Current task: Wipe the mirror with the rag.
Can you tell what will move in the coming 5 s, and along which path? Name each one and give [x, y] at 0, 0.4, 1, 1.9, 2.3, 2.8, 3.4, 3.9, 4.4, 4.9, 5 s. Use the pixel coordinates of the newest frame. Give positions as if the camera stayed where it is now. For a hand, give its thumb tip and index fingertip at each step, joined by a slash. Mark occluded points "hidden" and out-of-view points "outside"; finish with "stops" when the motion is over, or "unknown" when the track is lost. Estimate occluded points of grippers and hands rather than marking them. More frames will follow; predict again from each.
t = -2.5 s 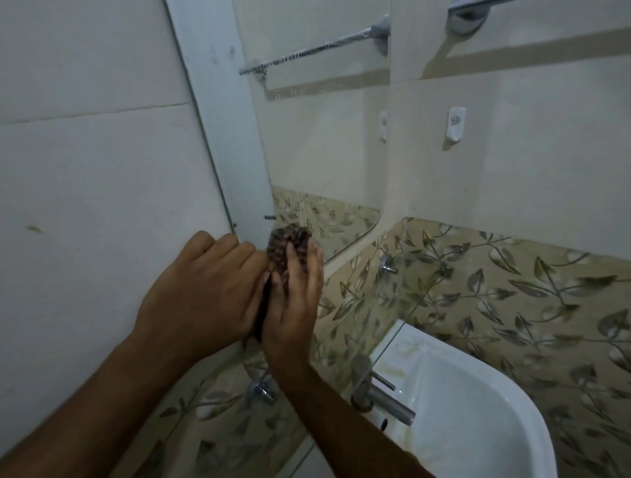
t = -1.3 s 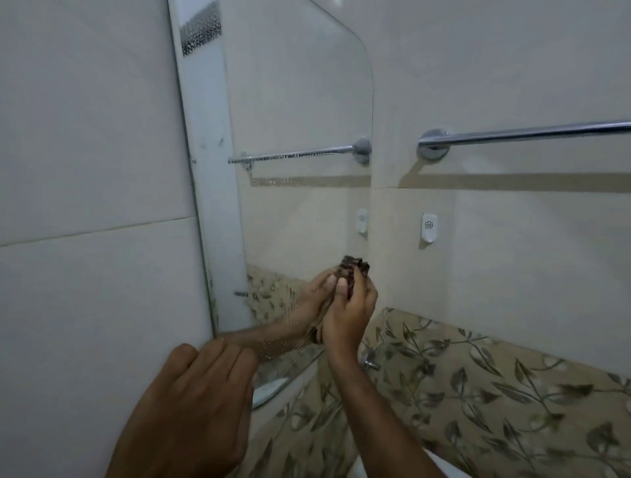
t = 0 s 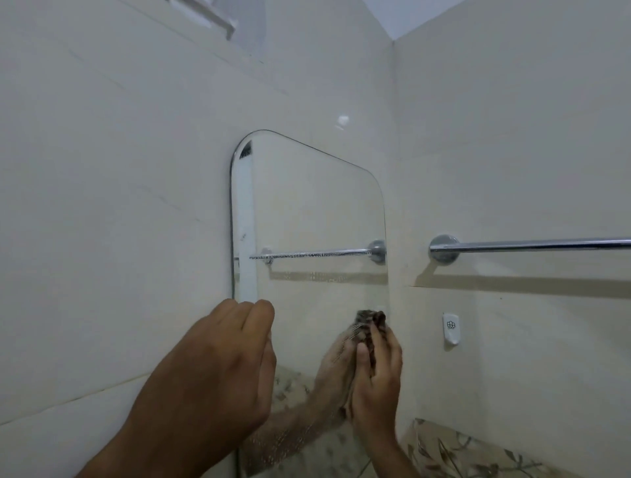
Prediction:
dark brown striped rag: [370, 328] [286, 386] [299, 342] [276, 317] [367, 261] [350, 245] [268, 217] [375, 220] [299, 189] [276, 161] [275, 175]
left hand: [267, 336]/[262, 351] [260, 342]/[260, 354] [261, 339]/[260, 351] [244, 279]/[251, 299] [244, 289]/[260, 287] [243, 278]/[250, 287] [246, 275]/[259, 283] [243, 283]/[257, 285] [252, 229]/[254, 216] [250, 195]/[250, 203] [241, 196]/[240, 194]
right hand: [365, 345]/[373, 320] [250, 417]/[251, 381] [283, 373]/[285, 333] [255, 351]/[253, 301] [360, 269]/[368, 253] [340, 258]/[348, 237] [257, 250]/[255, 211] [365, 224]/[372, 212] [291, 212]/[293, 181] [266, 184]/[270, 150] [261, 196]/[264, 162]

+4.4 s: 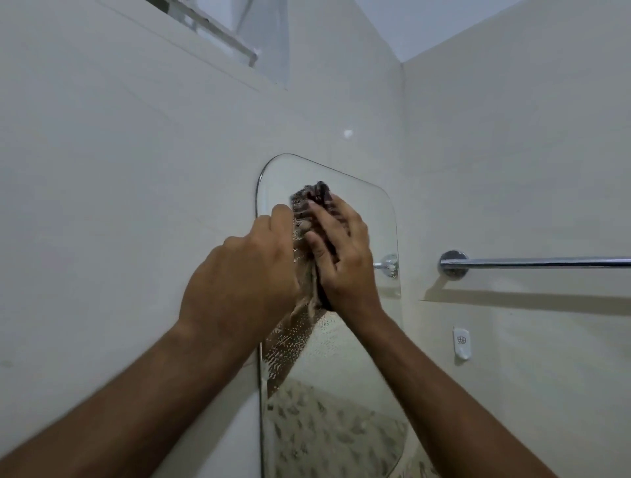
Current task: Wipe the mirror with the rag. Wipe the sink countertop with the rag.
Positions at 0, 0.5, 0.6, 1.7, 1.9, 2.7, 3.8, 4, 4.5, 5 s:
dark brown striped rag: [319, 209] [299, 183] [298, 196] outside outside outside outside outside outside outside
left hand: [278, 248]/[279, 236] [281, 218]/[278, 225] [272, 219]/[269, 216] [294, 402]/[285, 408] outside outside outside outside outside outside
right hand: [311, 231]/[313, 201] [290, 204]/[293, 172] [285, 216]/[287, 183] outside outside outside outside outside outside outside

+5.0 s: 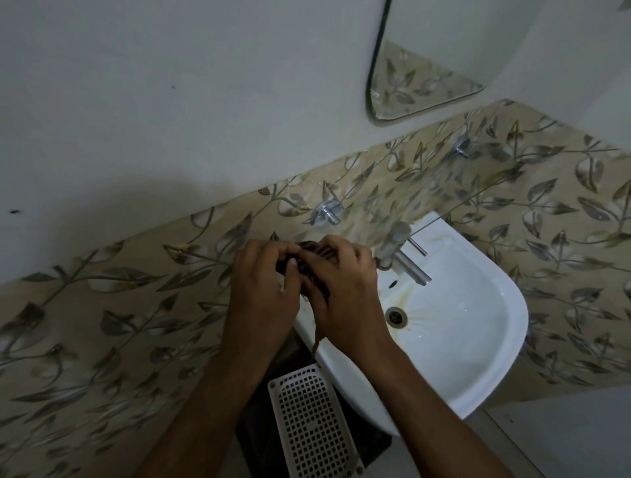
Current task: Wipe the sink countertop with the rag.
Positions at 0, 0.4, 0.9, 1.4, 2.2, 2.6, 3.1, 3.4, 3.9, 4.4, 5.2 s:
dark brown striped rag: [314, 258] [385, 205] [400, 206] [402, 187] [440, 172] [410, 197] [413, 197] [468, 159] [448, 181] [459, 169] [490, 144]
left hand: [290, 261]/[294, 250] [315, 255]/[321, 244] [328, 239]/[336, 229] [362, 224]/[365, 217] [399, 204]/[392, 199] [405, 206]/[399, 198] [403, 207]/[396, 201] [414, 209]/[415, 196] [418, 207]/[414, 200] [433, 200]/[427, 196] [447, 207]/[441, 198]
right hand: [304, 272]/[301, 248] [378, 214]/[384, 197] [398, 216]/[403, 199] [403, 193]/[406, 176] [443, 177]/[448, 165] [414, 204]/[413, 188] [419, 207]/[417, 190] [469, 165]/[474, 158] [451, 186]/[450, 169] [462, 178]/[469, 165] [488, 149]/[495, 144]

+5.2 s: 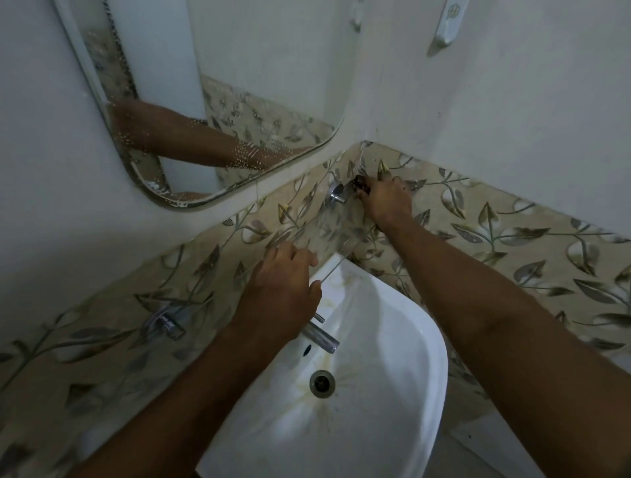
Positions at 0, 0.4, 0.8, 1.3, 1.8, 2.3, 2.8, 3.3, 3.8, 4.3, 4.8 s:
dark brown striped rag: [363, 185] [340, 214] [275, 273] [210, 352] [216, 312] [170, 372] outside [209, 389] [249, 338] [301, 294] [320, 275]
left hand: [315, 281]/[311, 267] [285, 283]/[283, 267] [247, 274]/[249, 264] [182, 298]/[201, 291] [89, 354]/[122, 336] [113, 373]/[128, 359] [100, 381]/[117, 371] [138, 389]/[149, 378] [181, 364]/[189, 356] [270, 314]/[270, 308] [298, 286]/[308, 282]
right hand: [362, 190]/[369, 183] [341, 225]/[339, 206] [285, 280]/[279, 260] [190, 369]/[182, 349] [219, 331]/[222, 298] [171, 389]/[172, 352] outside [254, 362]/[204, 356] [277, 317]/[240, 313] [321, 281]/[289, 280] [334, 270]/[315, 281]

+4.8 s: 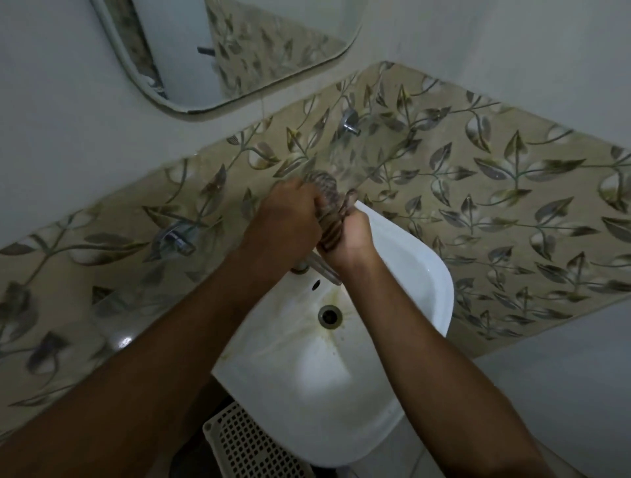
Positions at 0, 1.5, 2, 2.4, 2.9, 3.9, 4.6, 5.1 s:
dark brown striped rag: [328, 205] [311, 199] [251, 254] [210, 283] [150, 380] [157, 441] [264, 435] [210, 347]
left hand: [304, 210]/[316, 209] [267, 197]/[275, 180] [175, 245]/[188, 231] [117, 276]/[135, 263] [92, 304]/[105, 291] [68, 329]/[81, 313] [164, 405]/[166, 433] [205, 377]/[197, 359]
right hand: [343, 202]/[323, 209] [340, 188]/[315, 179] [276, 244]/[260, 234] [226, 271]/[198, 257] [171, 351]/[126, 366] [174, 402]/[142, 406] [261, 392]/[250, 404] [215, 379]/[217, 341]

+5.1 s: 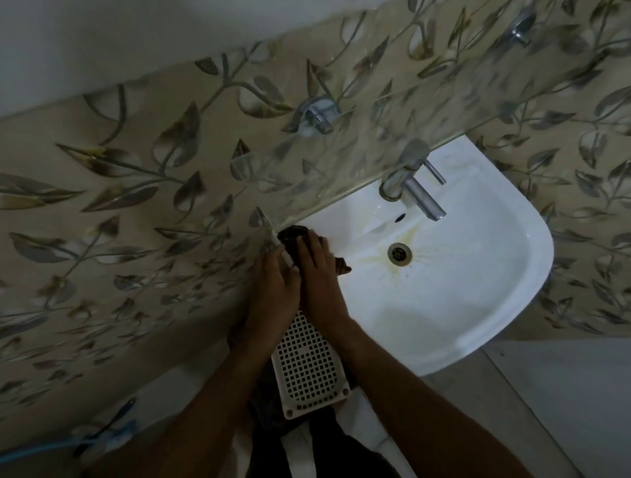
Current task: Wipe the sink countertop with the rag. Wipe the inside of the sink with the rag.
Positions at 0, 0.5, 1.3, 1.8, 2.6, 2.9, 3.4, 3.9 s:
dark brown striped rag: [297, 242] [356, 198] [300, 234] [318, 294] [429, 374] [444, 318] [483, 315] [533, 235]
left hand: [295, 263]/[288, 248] [311, 272]/[313, 256] [299, 278]/[291, 259] [306, 314]/[306, 300] [388, 345]/[392, 335] [402, 343]/[405, 330] [500, 315]/[491, 296] [504, 273]/[505, 249]
right hand: [296, 271]/[304, 239] [362, 215]/[358, 193] [307, 249]/[301, 223] [328, 313]/[322, 287] [372, 358]/[378, 335] [457, 337]/[460, 312] [465, 332]/[471, 311] [539, 251]/[554, 234]

